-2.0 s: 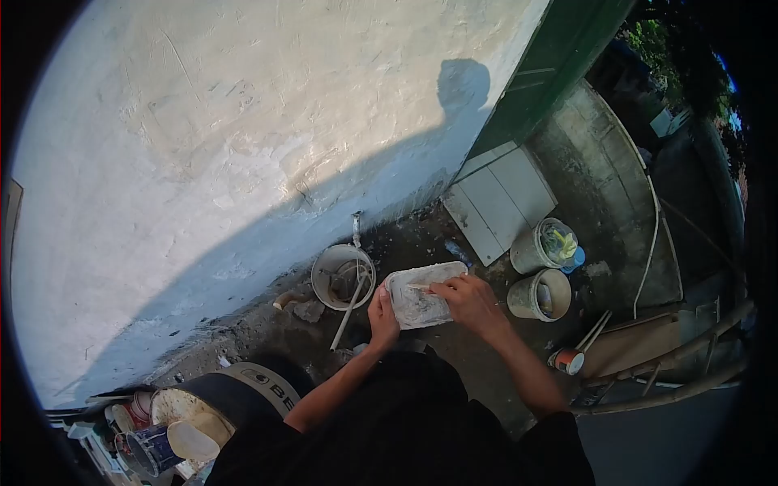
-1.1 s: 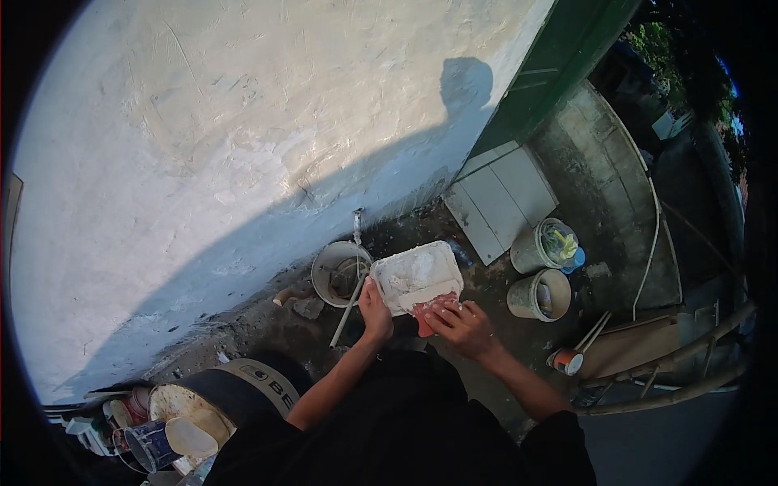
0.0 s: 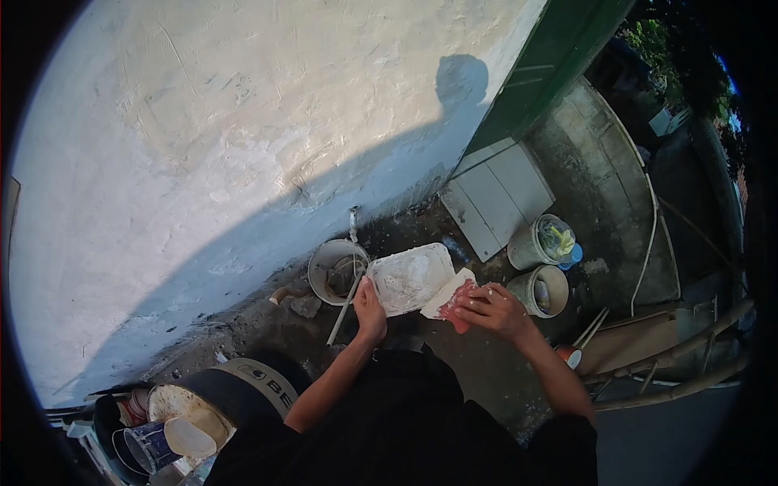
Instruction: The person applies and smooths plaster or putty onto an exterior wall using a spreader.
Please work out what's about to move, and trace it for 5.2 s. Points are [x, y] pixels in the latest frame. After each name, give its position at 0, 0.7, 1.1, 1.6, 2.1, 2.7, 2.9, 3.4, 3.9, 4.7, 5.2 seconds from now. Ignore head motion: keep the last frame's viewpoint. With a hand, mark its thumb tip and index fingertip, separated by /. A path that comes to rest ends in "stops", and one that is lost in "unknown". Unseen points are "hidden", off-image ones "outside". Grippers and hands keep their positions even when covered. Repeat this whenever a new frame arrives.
white rectangular putty tray: [411, 279] [419, 279] [418, 275] [418, 274] [420, 274] [420, 279] [419, 284] [419, 285] [414, 290] [369, 302] [369, 306]
red plastic putty spreader: [453, 301] [469, 265] [473, 277] [462, 279] [446, 282] [423, 291] [423, 288] [418, 294] [411, 289] [360, 313] [356, 306]
left hand: [364, 279]/[382, 275] [372, 284]/[387, 276] [372, 281]/[387, 274] [372, 280]/[385, 269] [375, 279]/[385, 267] [376, 281]/[386, 268] [376, 285]/[387, 272] [376, 287]/[388, 274] [371, 289]/[383, 276] [325, 307]/[338, 294] [326, 308]/[337, 293]
right hand: [473, 314]/[460, 309] [472, 280]/[477, 281] [476, 285]/[483, 286] [463, 286]/[469, 286] [448, 292]/[452, 294] [444, 304]/[437, 300] [443, 304]/[434, 298] [424, 299]/[410, 294] [424, 296]/[409, 292] [377, 318]/[362, 316] [367, 310]/[354, 306]

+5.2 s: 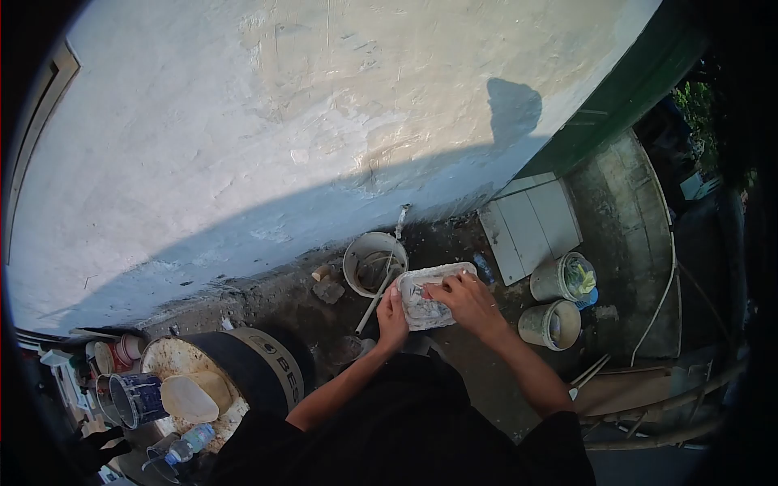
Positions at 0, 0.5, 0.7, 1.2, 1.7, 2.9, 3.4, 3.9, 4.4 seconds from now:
white rectangular putty tray: [435, 295] [446, 291] [452, 293] [463, 291] [466, 281] [472, 279] [475, 281] [473, 277] [471, 273]
red plastic putty spreader: [433, 292] [449, 290] [460, 281] [472, 282] [509, 268] [511, 273] [515, 258] [517, 276] [511, 279]
left hand: [394, 289]/[404, 278] [407, 280]/[416, 271] [416, 281]/[424, 272] [425, 276]/[436, 270] [424, 272]/[435, 265] [432, 272]/[439, 264] [439, 274]/[444, 264] unknown
right hand: [443, 297]/[431, 291] [464, 297]/[451, 293] [473, 285]/[460, 281] [477, 285]/[468, 284] [516, 283]/[519, 275] [516, 290]/[518, 285] [525, 283]/[527, 271] [521, 282]/[525, 281] [514, 283]/[517, 282]

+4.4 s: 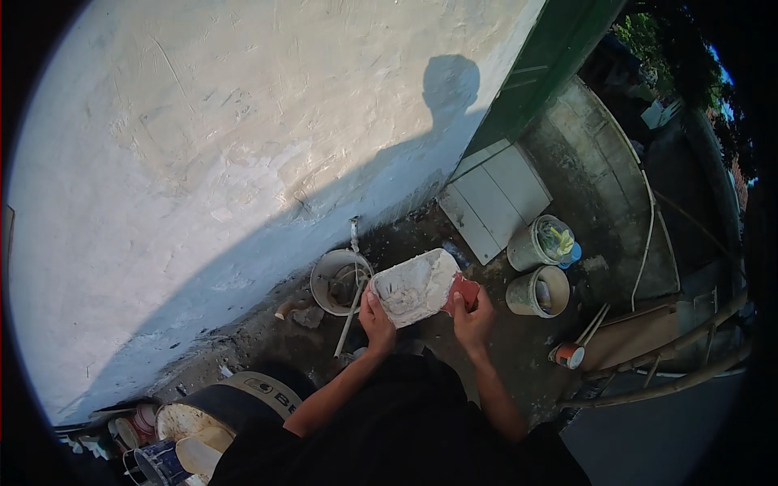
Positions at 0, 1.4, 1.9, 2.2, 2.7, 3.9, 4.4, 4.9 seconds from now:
white rectangular putty tray: [415, 288] hidden [392, 291] [397, 292] [397, 296] [383, 377] [368, 436] [301, 481]
red plastic putty spreader: [455, 288] [448, 277] [439, 284] [417, 290] [412, 288] [388, 376] [381, 442] outside
right hand: [459, 292]/[463, 289] [445, 287]/[453, 284] [437, 292]/[443, 288] [423, 306]/[423, 300] [430, 303]/[419, 294] [399, 396]/[388, 393] [392, 475]/[382, 467] outside

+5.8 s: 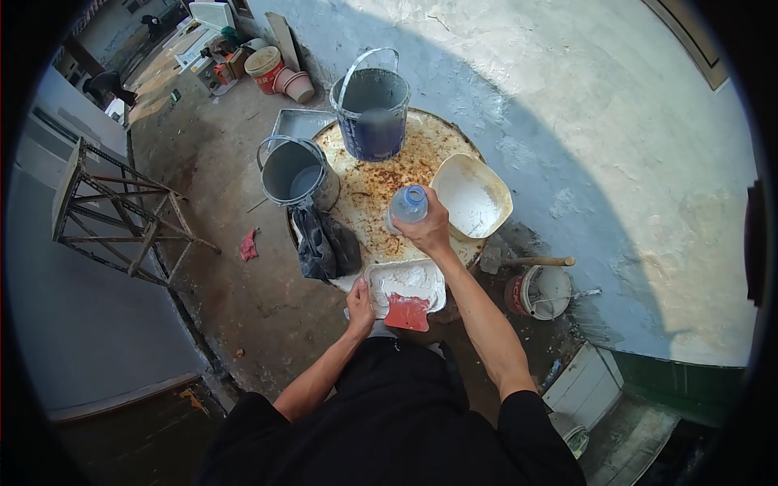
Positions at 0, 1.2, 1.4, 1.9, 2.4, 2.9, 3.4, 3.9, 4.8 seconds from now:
white rectangular putty tray: [405, 288] [422, 281] [421, 281] [419, 281] [417, 279] [414, 278] [413, 276] [410, 276] [407, 281]
clear plastic water bottle: [407, 210] [476, 312] [475, 313] [471, 311] [468, 309] [464, 305] [463, 304] [464, 283] [396, 194]
left hand: [362, 281]/[372, 274] [380, 266]/[392, 259] [381, 266]/[392, 260] [379, 266]/[390, 261] [376, 266]/[386, 259] [372, 264]/[384, 259] [372, 262]/[384, 257] [368, 263]/[380, 259] [365, 269]/[377, 264]
right hand: [394, 218]/[414, 189] [467, 321]/[473, 288] [466, 321]/[472, 288] [463, 320]/[469, 287] [458, 320]/[464, 283] [455, 316]/[461, 279] [454, 313]/[459, 277] [450, 293]/[459, 252] [381, 199]/[395, 170]

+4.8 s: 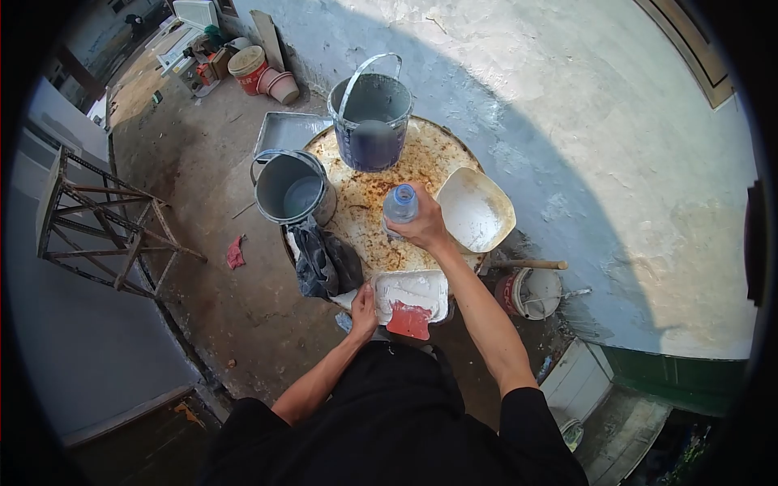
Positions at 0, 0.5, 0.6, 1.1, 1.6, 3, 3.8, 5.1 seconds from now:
white rectangular putty tray: [410, 296] [414, 294] [417, 291] [448, 296] [495, 320] [559, 375] [580, 389] [633, 345]
red plastic putty spreader: [410, 318] [410, 318] [410, 318] [460, 297] [511, 322] [565, 393] [589, 405] [639, 355]
left hand: [368, 286]/[378, 280] [373, 281]/[382, 275] [375, 280]/[385, 274] [411, 278]/[420, 272] [466, 297]/[473, 291] [550, 352]/[553, 350] [577, 369]/[577, 365] [632, 323]/[631, 324]
right hand: [388, 218]/[402, 188] [402, 245]/[432, 204] [418, 294]/[440, 256] [473, 308]/[466, 297] [523, 335]/[510, 326] [570, 402]/[569, 395] [593, 412]/[594, 406] [640, 364]/[641, 356]

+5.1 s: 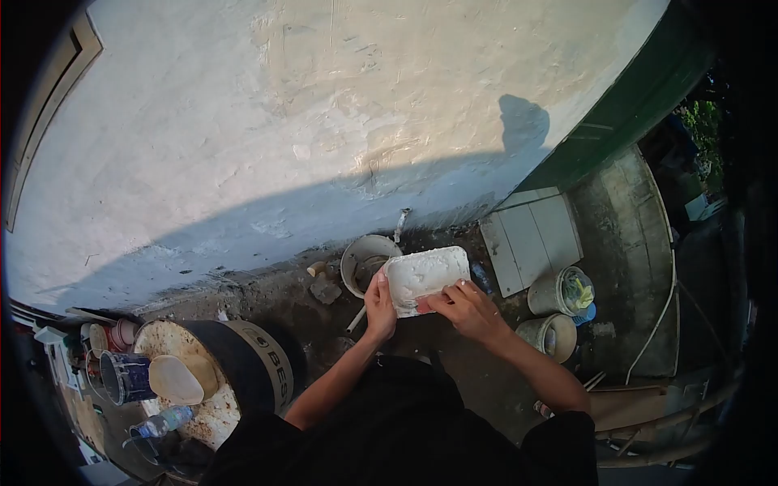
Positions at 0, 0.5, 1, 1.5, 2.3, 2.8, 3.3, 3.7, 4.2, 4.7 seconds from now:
white rectangular putty tray: [427, 281] [429, 257] [442, 240] [452, 238] [452, 238] [451, 235] [453, 238] [451, 238] [438, 231] [443, 253]
red plastic putty spreader: [430, 301] [440, 277] [460, 250] [467, 241] [466, 236] [459, 235] [458, 246] [455, 251] [434, 238] [443, 224]
left hand: [381, 275]/[395, 266] [383, 253]/[397, 245] [399, 239]/[410, 233] [409, 237]/[421, 230] [409, 239]/[421, 232] [409, 237]/[420, 230] [410, 238]/[420, 230] [408, 237]/[419, 230] [397, 232]/[408, 227] [405, 246]/[411, 237]
right hand: [448, 307]/[434, 300] [460, 279]/[442, 277] [476, 251]/[459, 248] [486, 242]/[470, 239] [485, 237]/[470, 233] [482, 238]/[465, 232] [478, 246]/[462, 243] [469, 248]/[453, 247] [457, 236]/[439, 234] [458, 226]/[445, 220]

